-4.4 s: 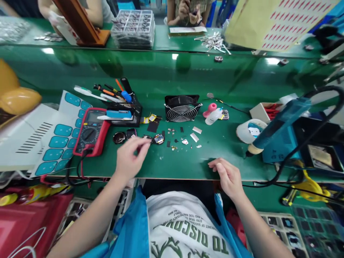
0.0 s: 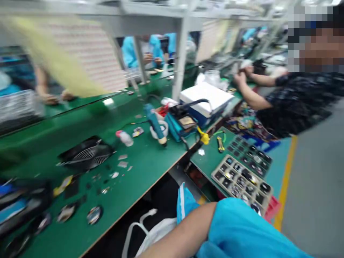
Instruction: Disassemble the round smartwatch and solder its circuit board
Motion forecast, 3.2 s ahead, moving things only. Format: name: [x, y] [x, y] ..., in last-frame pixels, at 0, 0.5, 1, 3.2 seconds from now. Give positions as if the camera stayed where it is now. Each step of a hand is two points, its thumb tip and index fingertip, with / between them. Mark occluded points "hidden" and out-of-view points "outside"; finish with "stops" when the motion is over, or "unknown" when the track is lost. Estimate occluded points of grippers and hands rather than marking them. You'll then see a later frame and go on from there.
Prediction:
white power bank: hidden hidden [211, 183] [219, 163]
white charging cable: hidden [190, 204] [286, 169] [226, 154]

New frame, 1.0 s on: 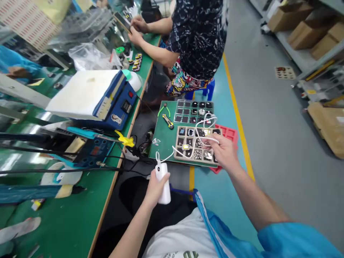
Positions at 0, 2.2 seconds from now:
white power bank: [163, 183] [168, 151]
white charging cable: [198, 133] [168, 138]
left hand: [168, 173]/[160, 169] [132, 227]/[128, 224]
right hand: [207, 136]/[201, 142] [161, 212]/[155, 214]

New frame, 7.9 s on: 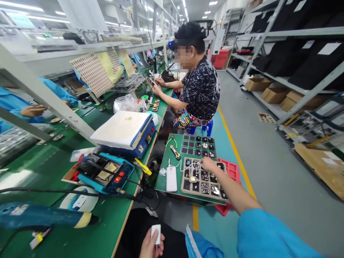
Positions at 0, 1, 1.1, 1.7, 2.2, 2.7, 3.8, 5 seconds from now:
white charging cable: [188, 168] [190, 161] [183, 165] [178, 202] [178, 203] [178, 205] [170, 214] [169, 212]
small white adapter marked H: [156, 234] [159, 234] [160, 232] [160, 245] [163, 244] [165, 247] outside outside
left hand: [158, 229]/[158, 231] [163, 230]/[162, 223] [164, 230]/[164, 223] [165, 247]/[162, 239] [169, 244]/[168, 239] [170, 248]/[169, 242] outside/[161, 253] outside/[154, 256]
right hand: [198, 165]/[200, 162] [204, 158]/[204, 159] [201, 171]/[200, 170] [168, 236]/[172, 236] [170, 237]/[175, 240] [172, 242]/[176, 244] [165, 253]/outside [163, 253]/[165, 252]

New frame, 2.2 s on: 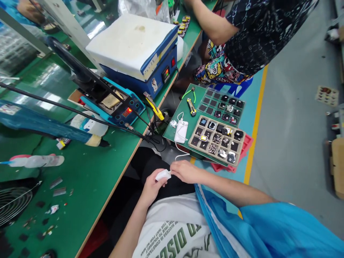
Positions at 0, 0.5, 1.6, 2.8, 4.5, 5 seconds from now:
white charging cable: [182, 152] [182, 153] [173, 158] [173, 157] [181, 118] [178, 123]
small white adapter marked H: [163, 176] [164, 177] [157, 185] [154, 186] hidden hidden
left hand: [168, 177]/[167, 173] [169, 180]/[168, 176] [151, 184]/[160, 180] [158, 195]/[154, 180] [182, 139]/[180, 133] [179, 138]/[176, 137]
right hand: [169, 173]/[173, 176] [170, 176]/[174, 178] [164, 183]/[162, 185] [162, 182]/[164, 181] [178, 115]/[180, 115] [170, 126]/[175, 126]

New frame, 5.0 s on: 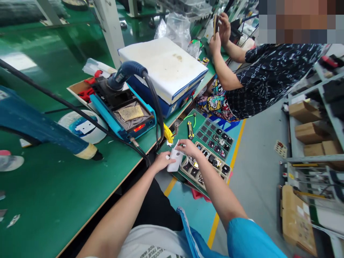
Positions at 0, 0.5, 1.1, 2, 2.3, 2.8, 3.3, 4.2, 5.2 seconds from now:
white power bank: [175, 160] [137, 231] [131, 242] [131, 242] [131, 242] [141, 231] [139, 228] [138, 226] [157, 221]
white charging cable: [180, 145] [154, 229] [149, 221] [147, 222] [154, 214] [165, 204] [160, 198] [156, 201] [165, 185]
small white adapter marked H: hidden [133, 217] [121, 218] [135, 209] [132, 209] [136, 210] [131, 208] [127, 211] [143, 203]
left hand: [175, 160]/[172, 158] [140, 225]/[141, 220] [132, 230]/[134, 214] [147, 214]/[140, 215] [142, 218]/[137, 215] [141, 229]/[139, 217] [138, 227]/[135, 212] [136, 226]/[132, 215] [157, 208]/[149, 201]
right hand: [172, 146]/[176, 148] [153, 204]/[153, 206] [132, 211]/[133, 210] [128, 215]/[134, 213] [151, 195]/[151, 195] [163, 219]/[163, 225] [154, 215]/[151, 217] [155, 223]/[150, 226] [168, 192]/[166, 189]

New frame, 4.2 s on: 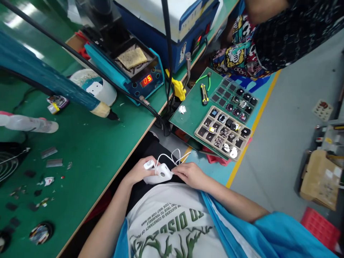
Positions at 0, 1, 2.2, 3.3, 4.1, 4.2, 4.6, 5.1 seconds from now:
white power bank: [159, 174] [174, 169] [174, 170] [172, 168] [184, 152] [193, 135] [188, 115] [192, 105]
white charging cable: [172, 158] [178, 144] [176, 147] [169, 143] [176, 131] [179, 120] [182, 106] [185, 94]
small white adapter marked H: [149, 165] [161, 159] [160, 161] [155, 163] [156, 154] [159, 146] [174, 122] [171, 115]
left hand: [158, 175]/[153, 168] [174, 161]/[166, 157] [173, 163]/[166, 160] [167, 161]/[162, 160] [169, 153]/[162, 152] [168, 145]/[162, 143] [179, 124]/[174, 114] [178, 114]/[173, 109]
right hand: [173, 173]/[170, 175] [183, 149]/[181, 148] [182, 153]/[179, 154] [173, 173]/[172, 157] [184, 154]/[184, 143] [190, 138]/[192, 129] [187, 110]/[188, 109] [190, 105]/[192, 100]

